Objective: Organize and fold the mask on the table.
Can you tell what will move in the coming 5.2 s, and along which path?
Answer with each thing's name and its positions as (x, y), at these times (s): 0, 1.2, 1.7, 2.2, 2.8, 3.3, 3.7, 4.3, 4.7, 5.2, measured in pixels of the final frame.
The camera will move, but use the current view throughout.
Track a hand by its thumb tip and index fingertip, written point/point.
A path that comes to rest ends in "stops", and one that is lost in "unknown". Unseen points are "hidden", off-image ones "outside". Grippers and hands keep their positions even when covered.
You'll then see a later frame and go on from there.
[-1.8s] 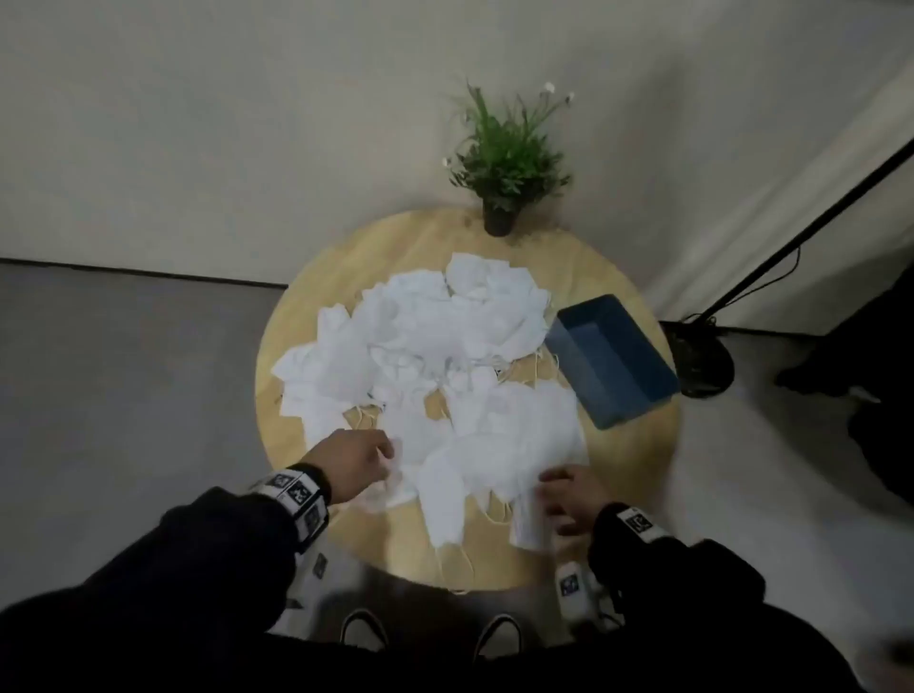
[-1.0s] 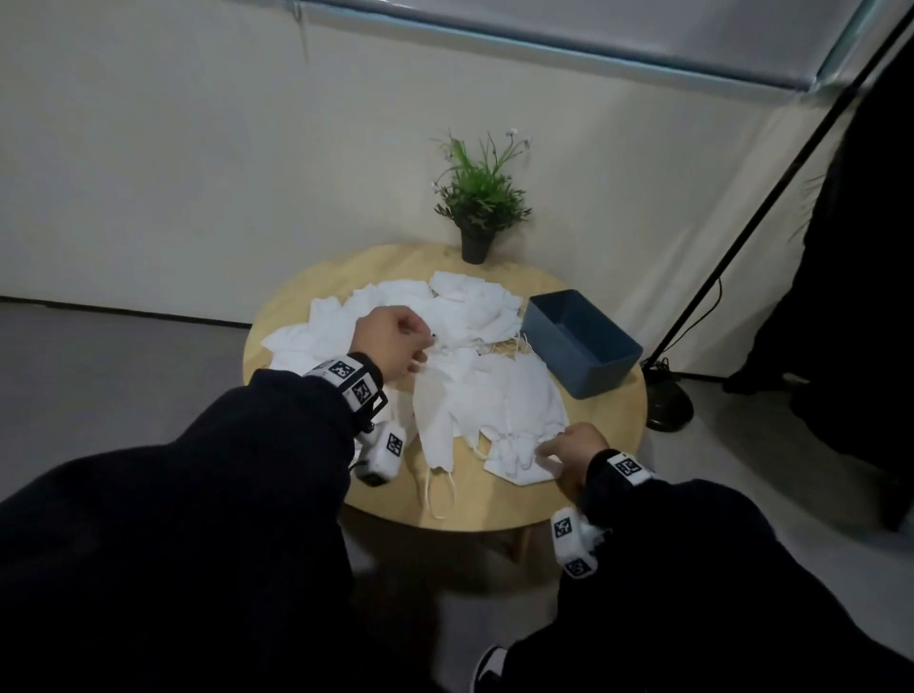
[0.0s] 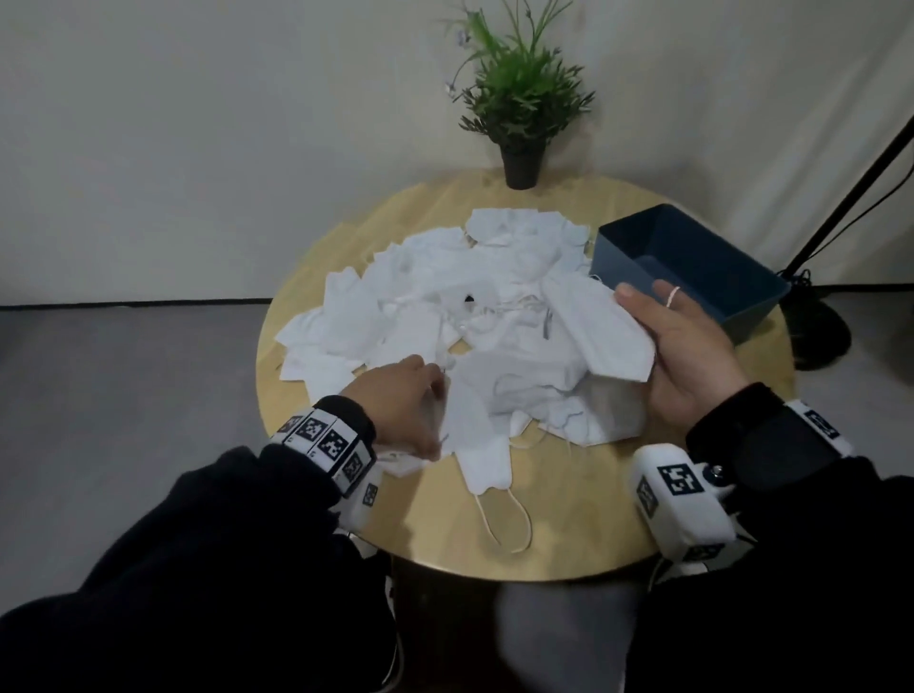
long white face mask: (423, 426) (444, 342) (429, 331) (413, 321) (448, 316) (475, 328) (480, 279) (413, 305) (474, 336) (490, 381)
long white face mask: (478, 433) (478, 433) (458, 439) hidden hidden hidden hidden hidden hidden hidden
long white face mask: (600, 326) (605, 331) (601, 328) (631, 367) (642, 305) (537, 345) (542, 315) (572, 331) (554, 351) (519, 410)
white cone-fold mask: (528, 372) (545, 415) (530, 376) (551, 381) stops
left hand: (438, 451)/(438, 402) (401, 320)/(410, 289) (477, 427)/(447, 383) (408, 305)/(411, 315) (444, 311)/(457, 304) (470, 302)/(479, 298) (492, 327)/(492, 326) (409, 301)/(424, 286) (466, 321)/(467, 282) (494, 374)/(497, 342)
right hand: (614, 299)/(639, 284) (561, 369)/(578, 325) (569, 337)/(610, 388) (622, 383)/(662, 359) (674, 317)/(673, 336) (576, 321)/(578, 340) (565, 311)/(541, 394) (575, 325)/(573, 319) (553, 341)/(552, 335) (553, 340)/(535, 341)

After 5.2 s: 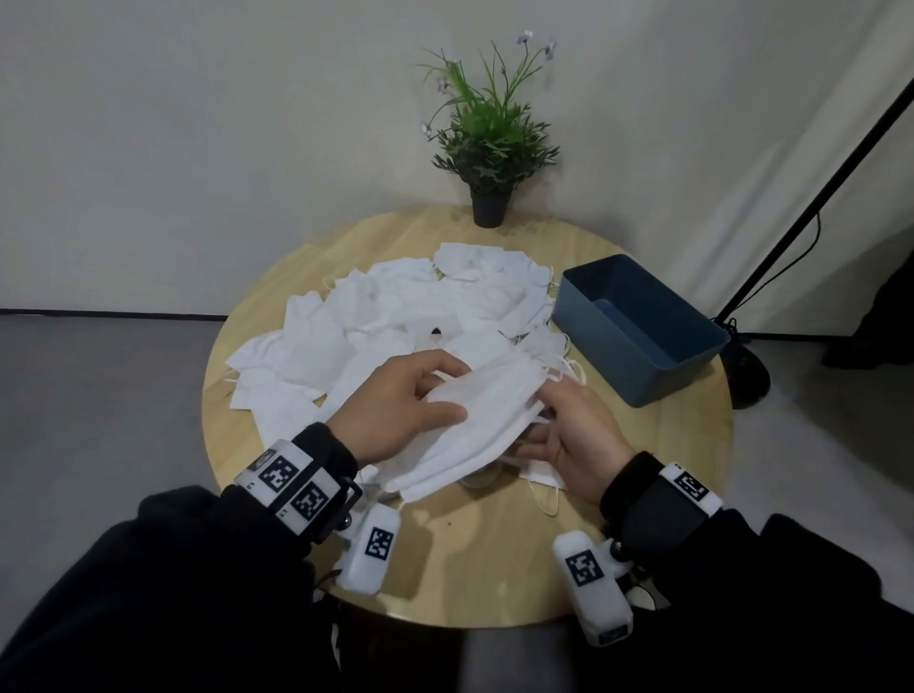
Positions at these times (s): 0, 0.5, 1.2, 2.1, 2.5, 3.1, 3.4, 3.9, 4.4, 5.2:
long white face mask: (460, 417) (446, 426) (440, 433) (470, 435) (476, 429) (454, 375) (488, 442) (487, 528) stops
long white face mask: (368, 372) (368, 372) (368, 372) (368, 372) (368, 372) (368, 372) (368, 372) (368, 372) (368, 372) (297, 258)
left hand: (466, 411)/(470, 379) (434, 420)/(436, 409) (432, 431)/(439, 413) (425, 437)/(442, 418) (434, 443)/(425, 432) (299, 301)/(271, 342) (339, 422)/(349, 403) (362, 513)/(359, 496) (389, 411)/(375, 362) (287, 243)/(337, 264)
right hand: (523, 378)/(505, 379) (556, 401)/(541, 407) (548, 387)/(543, 395) (495, 434)/(523, 458) (534, 422)/(553, 432) (596, 404)/(593, 416) (617, 416)/(636, 422) (590, 504)/(598, 485) (486, 397)/(485, 400) (491, 312)/(530, 281)

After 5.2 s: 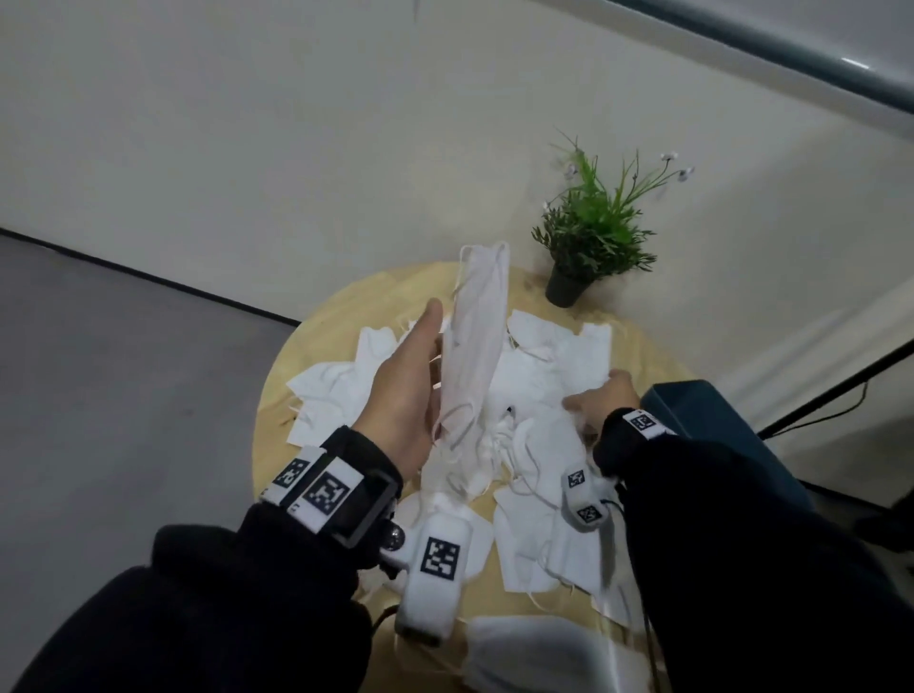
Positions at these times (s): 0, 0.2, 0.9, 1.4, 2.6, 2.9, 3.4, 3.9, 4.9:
long white face mask: (474, 336) (485, 335) (575, 436) (607, 460) (608, 527) (613, 535) (555, 501) (581, 493) (563, 670)
long white face mask: (588, 357) (611, 316) (627, 455) (637, 455) hidden hidden hidden hidden hidden
left hand: (445, 305)/(476, 335) (487, 343)/(488, 343) (566, 441)/(566, 431) (591, 463)/(595, 453) (591, 484)/(583, 400) (573, 494)/(600, 439) (443, 357)/(439, 322) (404, 441)/(415, 418) outside/(536, 613)
right hand: (569, 403)/(611, 381) (583, 348)/(592, 355) (628, 480)/(610, 462) (637, 474)/(622, 461) (610, 555)/(584, 512) (605, 554)/(584, 511) (603, 576)/(616, 587) (781, 537)/(792, 546) outside/(599, 624)

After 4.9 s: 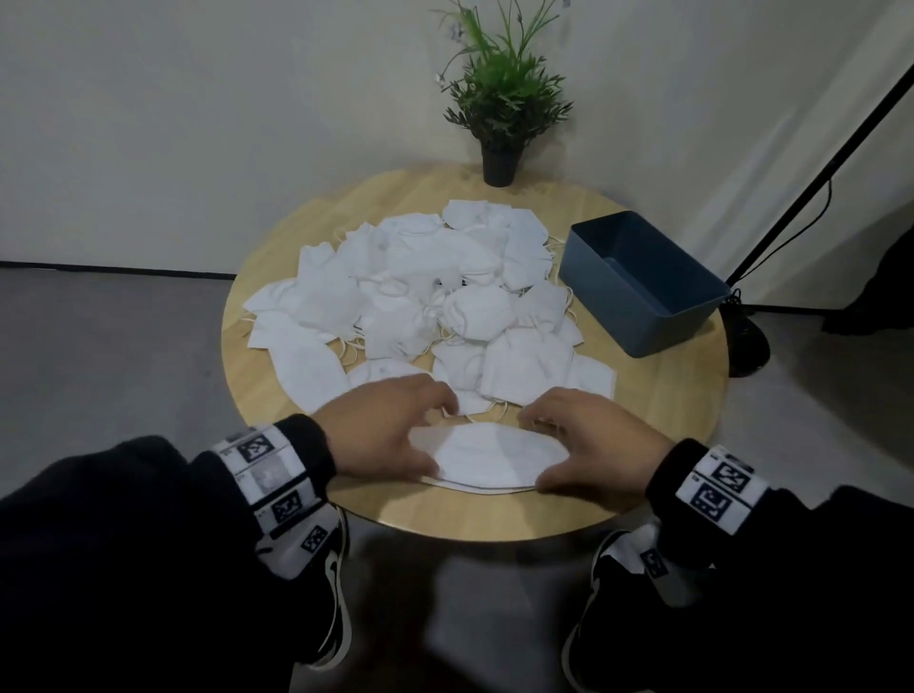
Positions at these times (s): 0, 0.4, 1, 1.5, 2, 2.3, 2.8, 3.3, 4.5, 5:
long white face mask: hidden hidden hidden (465, 235) (470, 184) (495, 149) (324, 246) (348, 233) (330, 324) (297, 302)
long white face mask: (443, 257) (443, 257) (443, 257) (443, 257) (443, 257) (444, 259) (445, 263) (507, 207) hidden hidden
left hand: (443, 472)/(455, 416) (435, 486)/(447, 447) (443, 411)/(439, 380) (362, 297)/(359, 283) (371, 227)/(375, 195) (469, 165)/(474, 129) (321, 244)/(331, 226) (342, 230)/(349, 213) (306, 329)/(309, 321) (294, 305)/(278, 302)
right hand: (534, 486)/(518, 419) (540, 488)/(512, 421) (502, 442)/(510, 400) (471, 245)/(475, 232) (483, 191)/(498, 192) (489, 148)/(492, 147) (472, 266)/(497, 234) (494, 203)/(504, 192) (472, 244)/(459, 216) (450, 324)/(466, 292)

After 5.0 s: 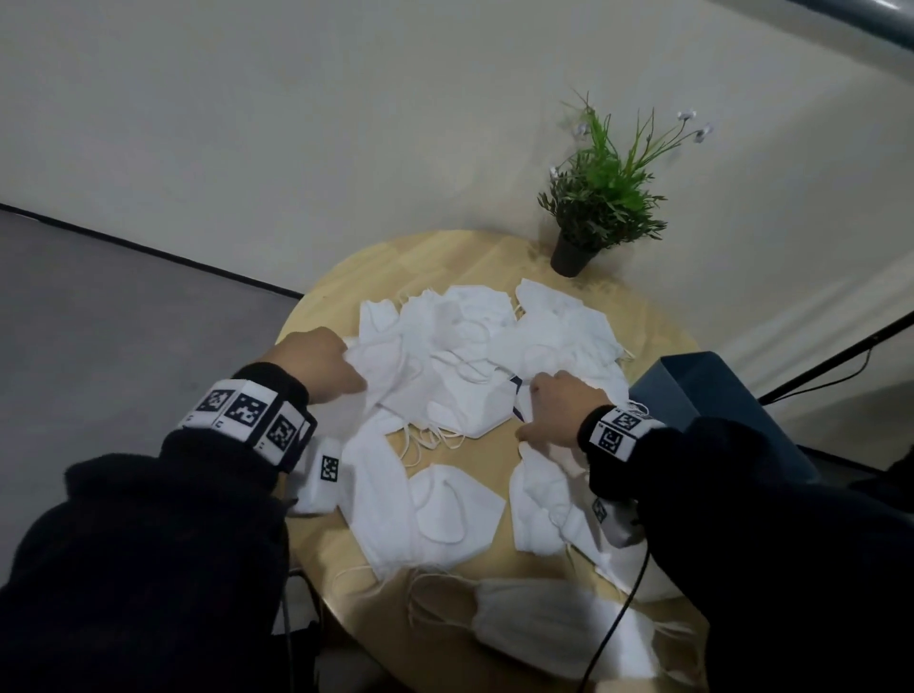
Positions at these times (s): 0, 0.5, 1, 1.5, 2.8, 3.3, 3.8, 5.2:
long white face mask: (364, 379) (407, 393) (366, 324) (381, 367) (542, 324) (496, 362) (615, 443) (617, 477)
white cone-fold mask: (550, 436) (577, 361) hidden hidden hidden hidden hidden hidden
white cone-fold mask: (478, 314) (478, 314) (465, 307) (485, 244) hidden hidden hidden hidden
long white face mask: hidden hidden hidden hidden (677, 456) (664, 457) (625, 501) hidden
left hand: (362, 384)/(341, 374) (367, 421)/(374, 395) (368, 341)/(355, 338) (363, 387)/(356, 371) (540, 301)/(548, 304) (500, 350)/(510, 352) (607, 430)/(621, 420) (618, 469)/(624, 461)
right hand: (519, 435)/(538, 398) (593, 350)/(594, 328) (462, 317)/(481, 294) (490, 298)/(498, 283) (663, 485)/(667, 449) (695, 481)/(694, 462) (681, 472)/(670, 468) (668, 485)/(671, 481)

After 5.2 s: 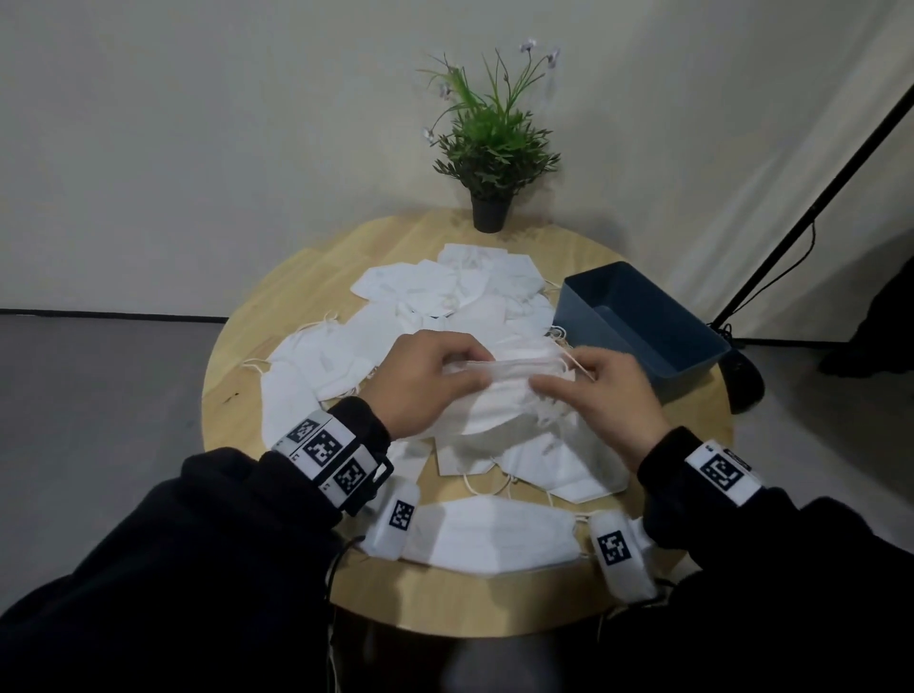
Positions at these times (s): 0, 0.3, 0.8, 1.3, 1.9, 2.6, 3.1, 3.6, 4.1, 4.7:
long white face mask: (493, 386) (502, 366) (490, 379) (497, 472) (487, 531) stops
long white face mask: (421, 385) (421, 385) (421, 385) (421, 385) (421, 385) (421, 385) (421, 385) (452, 354) (520, 395) (535, 439)
long white face mask: (286, 403) (286, 403) (286, 403) (286, 403) (286, 403) (286, 403) (286, 403) (286, 403) (290, 442) (379, 354)
left hand: (488, 377)/(491, 369) (410, 402)/(418, 371) (323, 360)/(331, 359) (322, 458)/(332, 435) (377, 499)/(364, 477) (430, 564)/(440, 529) (428, 405)/(410, 386) (428, 373)/(433, 369) (315, 401)/(274, 396) (393, 345)/(394, 346)
right hand: (528, 378)/(545, 378) (593, 361)/(604, 381) (636, 368)/(624, 378) (654, 464)/(638, 442) (577, 509)/(586, 476) (549, 562)/(502, 492) (511, 424)/(506, 418) (485, 361)/(476, 391) (509, 372)/(506, 364) (504, 438)/(504, 419)

